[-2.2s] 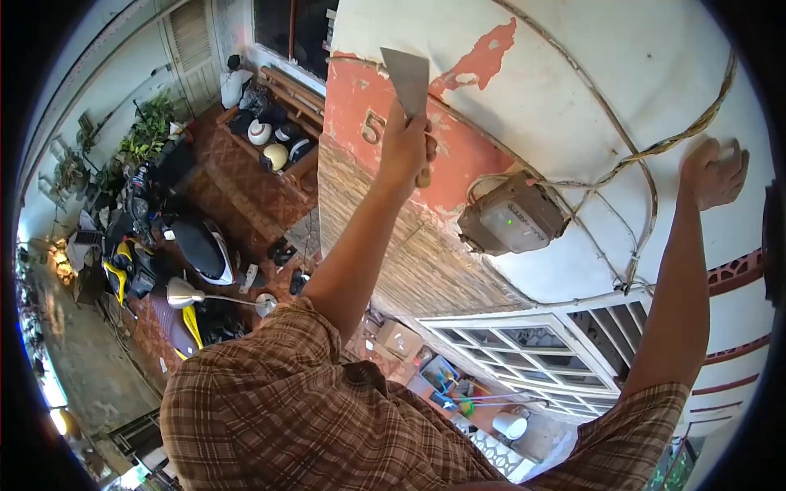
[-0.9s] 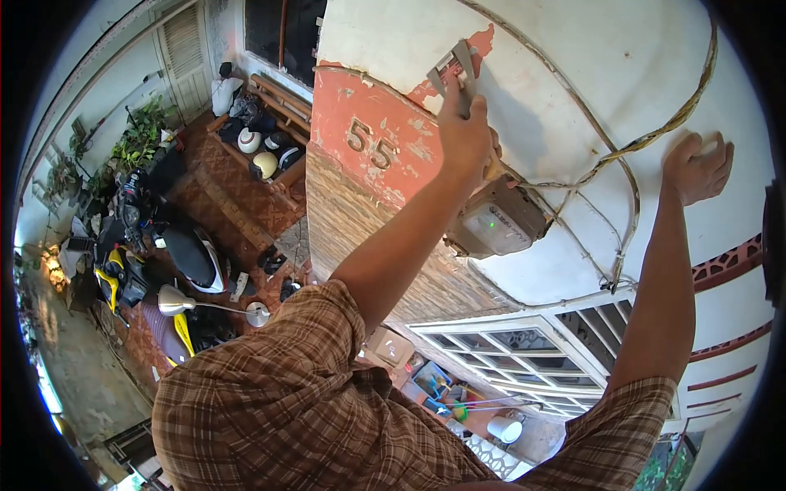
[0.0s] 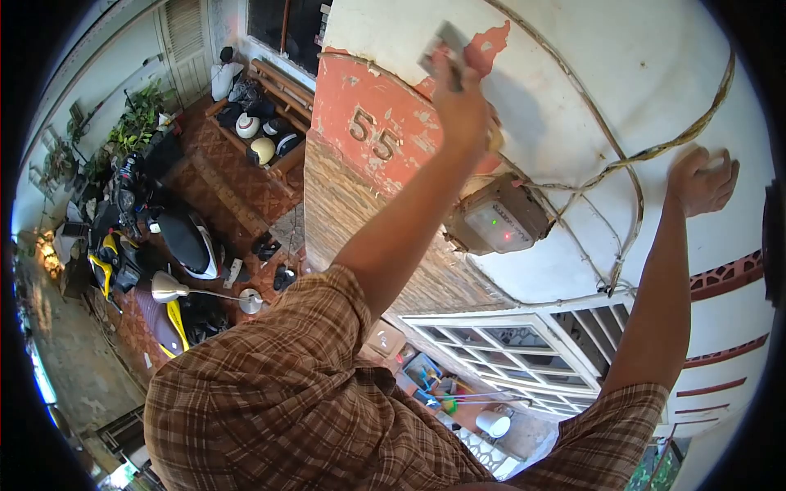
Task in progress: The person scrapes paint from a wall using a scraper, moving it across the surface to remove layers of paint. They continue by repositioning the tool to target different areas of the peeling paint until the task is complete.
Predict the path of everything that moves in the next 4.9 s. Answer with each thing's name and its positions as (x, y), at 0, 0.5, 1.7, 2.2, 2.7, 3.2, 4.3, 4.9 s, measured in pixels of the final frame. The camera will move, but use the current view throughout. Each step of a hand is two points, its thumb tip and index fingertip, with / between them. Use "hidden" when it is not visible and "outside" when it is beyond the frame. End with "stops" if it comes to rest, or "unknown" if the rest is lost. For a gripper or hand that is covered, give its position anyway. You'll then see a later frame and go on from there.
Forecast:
metal paint scraper with wooden handle: (451, 66) (481, 77) (462, 69) (467, 52) (471, 62) (467, 63) (394, 7) (462, 40)
left hand: (477, 81)/(461, 67) (503, 96)/(481, 75) (477, 91)/(459, 67) (490, 73)/(472, 56) (490, 82)/(472, 59) (487, 88)/(470, 66) (393, 16)/(359, 1) (466, 51)/(438, 24)
right hand: (706, 148)/(725, 149) (707, 148)/(724, 148) (706, 145)/(725, 147) (706, 146)/(725, 148) (708, 145)/(726, 147) (707, 146)/(726, 149) (710, 163)/(731, 165) (709, 161)/(730, 165)

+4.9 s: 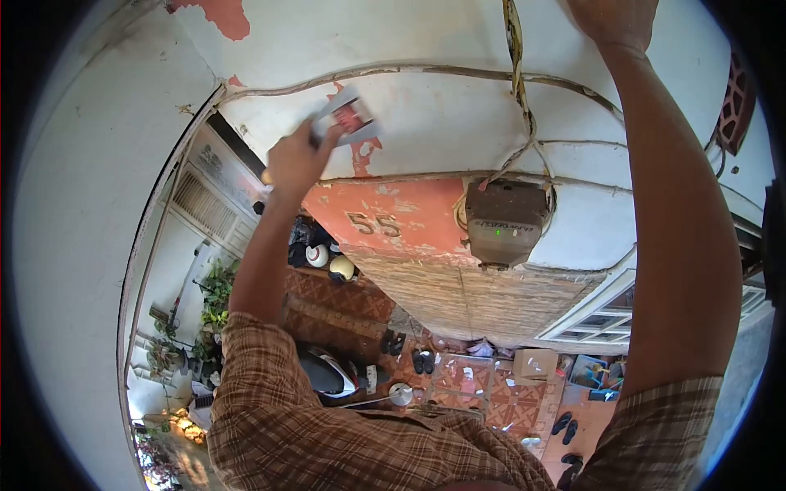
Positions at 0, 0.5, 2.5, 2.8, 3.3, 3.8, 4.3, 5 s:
metal paint scraper with wooden handle: (334, 124) (328, 128) hidden (302, 201) (336, 214) (349, 176) (363, 169) (364, 165)
left hand: (339, 131)/(312, 129) (331, 136)/(302, 151) unknown

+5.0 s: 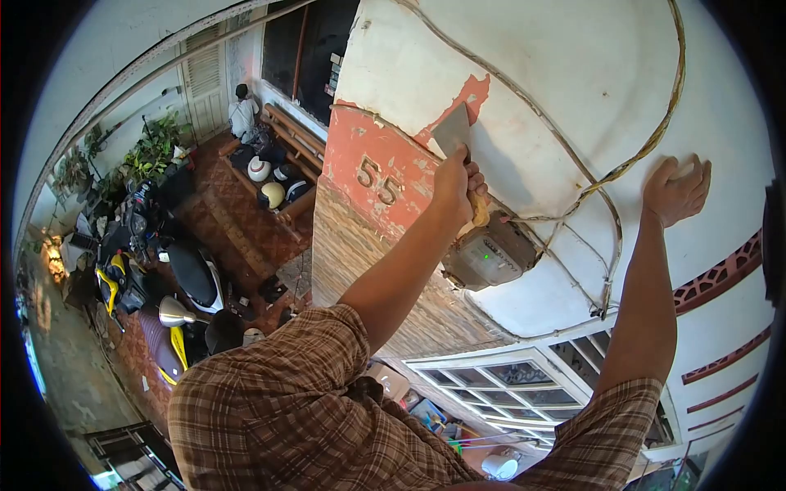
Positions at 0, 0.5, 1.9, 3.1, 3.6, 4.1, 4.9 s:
metal paint scraper with wooden handle: (456, 142) (450, 133) (454, 133) (460, 117) (448, 102) (446, 104) (437, 100)
left hand: (462, 145)/(466, 157) (457, 137)/(462, 149) (460, 133)/(464, 148) (453, 112)/(458, 128) (448, 106)/(450, 121) (442, 98)/(443, 114) (437, 104)/(428, 117)

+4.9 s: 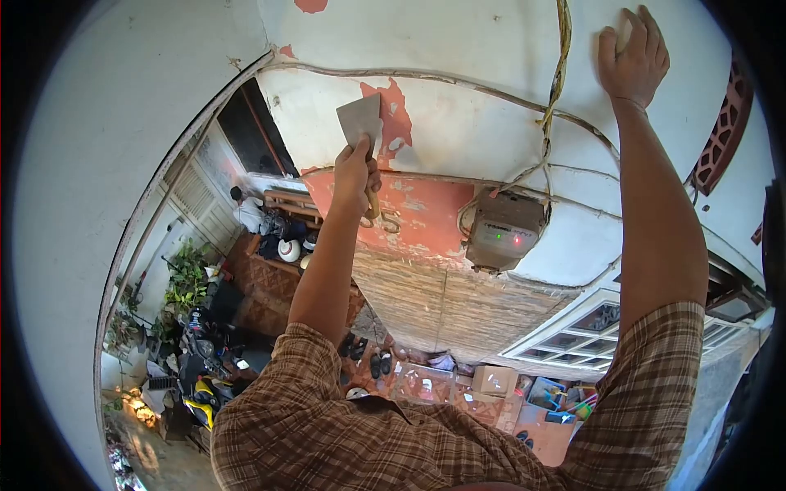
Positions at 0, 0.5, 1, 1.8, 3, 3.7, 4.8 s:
left hand: (365, 134)/(365, 150) (365, 129)/(366, 145) (360, 120)/(364, 136) (368, 130)/(368, 147) (370, 136)/(358, 142) (362, 130)/(333, 127) (369, 125)/(339, 121)

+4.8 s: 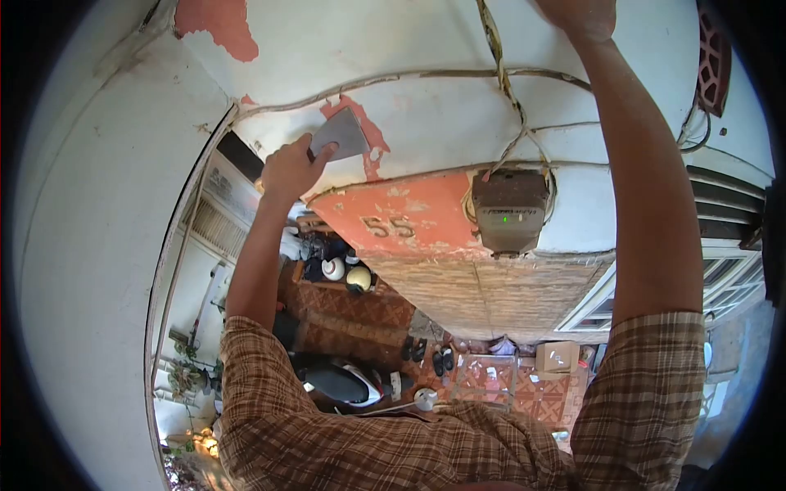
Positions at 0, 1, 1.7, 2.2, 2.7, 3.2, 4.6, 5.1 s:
metal paint scraper with wooden handle: (329, 141) (338, 133) (342, 140) (324, 142) (330, 148) (359, 149) (347, 165) (355, 208)
left hand: (338, 145)/(312, 150) (340, 142)/(312, 145) (346, 145)/(320, 148) (332, 147)/(308, 149) (330, 155)/(308, 153) (354, 155)/(359, 172) (352, 169)/(360, 176) (368, 219)/(361, 215)

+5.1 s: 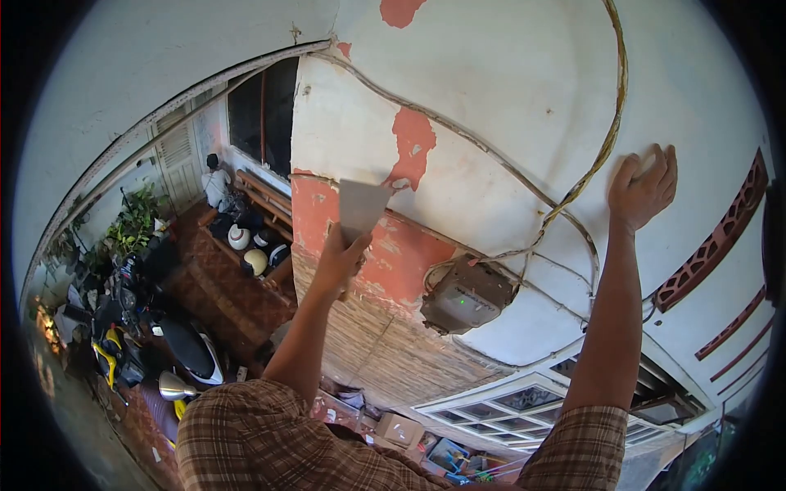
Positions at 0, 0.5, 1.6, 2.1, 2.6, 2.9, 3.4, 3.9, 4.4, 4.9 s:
metal paint scraper with wooden handle: (357, 216) (348, 246) (382, 142) (388, 147) (382, 150) (377, 147) (381, 156) (377, 141) (386, 143) (426, 165)
left hand: (364, 233)/(356, 226) (341, 260)/(341, 263) (390, 146)/(360, 134) (390, 149)/(362, 132) (389, 156)/(361, 139) (382, 154)/(352, 141) (380, 157)/(350, 146) (387, 147)/(352, 137) (397, 147)/(364, 136) (426, 166)/(399, 148)

